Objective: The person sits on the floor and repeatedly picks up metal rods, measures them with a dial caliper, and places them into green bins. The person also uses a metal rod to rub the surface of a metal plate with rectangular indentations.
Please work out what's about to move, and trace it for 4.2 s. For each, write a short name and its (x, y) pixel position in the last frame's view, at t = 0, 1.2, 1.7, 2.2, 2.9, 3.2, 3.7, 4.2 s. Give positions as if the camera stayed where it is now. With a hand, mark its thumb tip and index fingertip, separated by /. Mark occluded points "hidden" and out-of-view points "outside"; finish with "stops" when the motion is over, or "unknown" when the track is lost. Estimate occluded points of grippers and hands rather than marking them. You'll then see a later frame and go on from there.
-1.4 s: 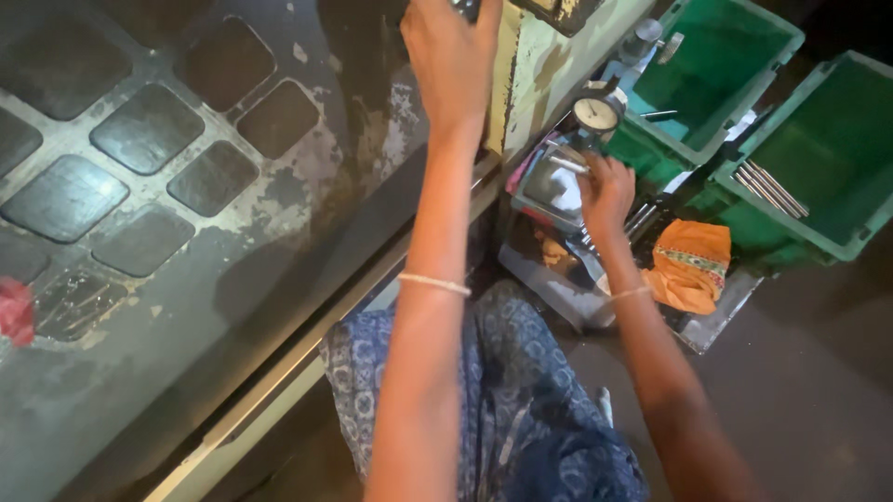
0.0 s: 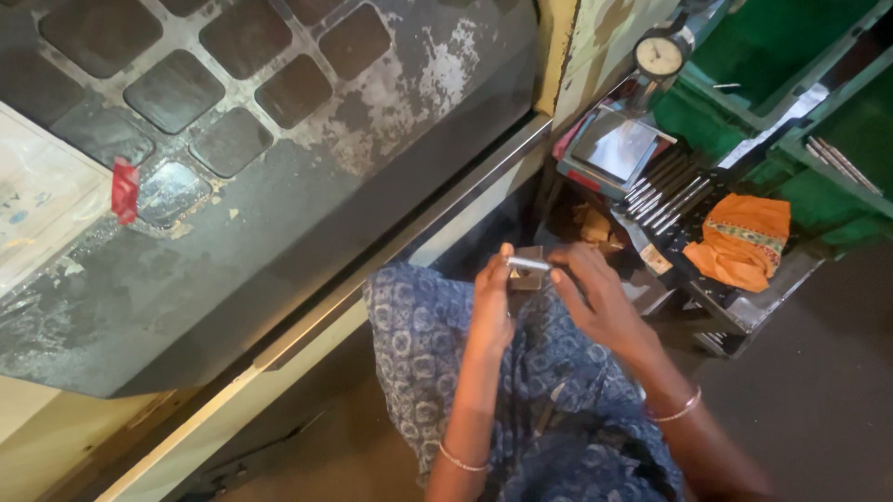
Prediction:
shiny steel rod: (532, 264) (541, 287) (524, 268) (560, 259) (515, 267) (521, 274) (528, 284) (535, 299)
slotted metal snap gauge: (526, 276) (502, 279) (487, 261) (513, 269) (508, 283) (512, 287) (519, 292) (522, 293)
left hand: (503, 250)/(516, 262) (480, 257)/(501, 261) (453, 256)/(470, 236) (477, 265)/(492, 276) (496, 262)/(507, 274) (501, 267)/(516, 279) (512, 265)/(525, 280) (513, 266)/(525, 279)
right hand: (554, 276)/(554, 260) (514, 300)/(517, 301) (498, 290)/(495, 297) (528, 271)/(523, 268) (532, 281)/(527, 282) (543, 287)/(538, 304) (528, 316)/(523, 294) (524, 325)/(513, 311)

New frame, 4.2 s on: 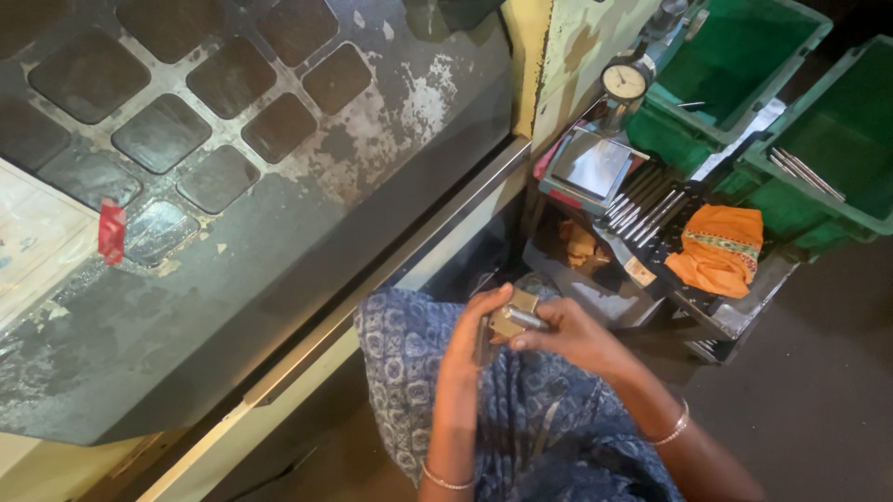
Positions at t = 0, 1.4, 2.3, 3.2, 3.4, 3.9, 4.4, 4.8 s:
shiny steel rod: (526, 319) (621, 112) (694, 36) hidden hidden hidden hidden hidden
shiny steel rod: hidden hidden hidden hidden hidden (694, 140) (672, 190) (668, 221)
left hand: (503, 287)/(515, 300) (521, 222)/(530, 212) (590, 160)/(594, 158) (618, 177)/(618, 189) (621, 175)/(620, 190) (612, 176)/(624, 184) (679, 193)/(670, 171) (695, 219)/(687, 182)
right hand: (518, 346)/(506, 332) (628, 128)/(636, 113) (692, 47)/(703, 36) (684, 113)/(691, 119) (675, 139)/(690, 132) (681, 145)/(691, 138) (681, 198)/(661, 190) (650, 241)/(653, 215)

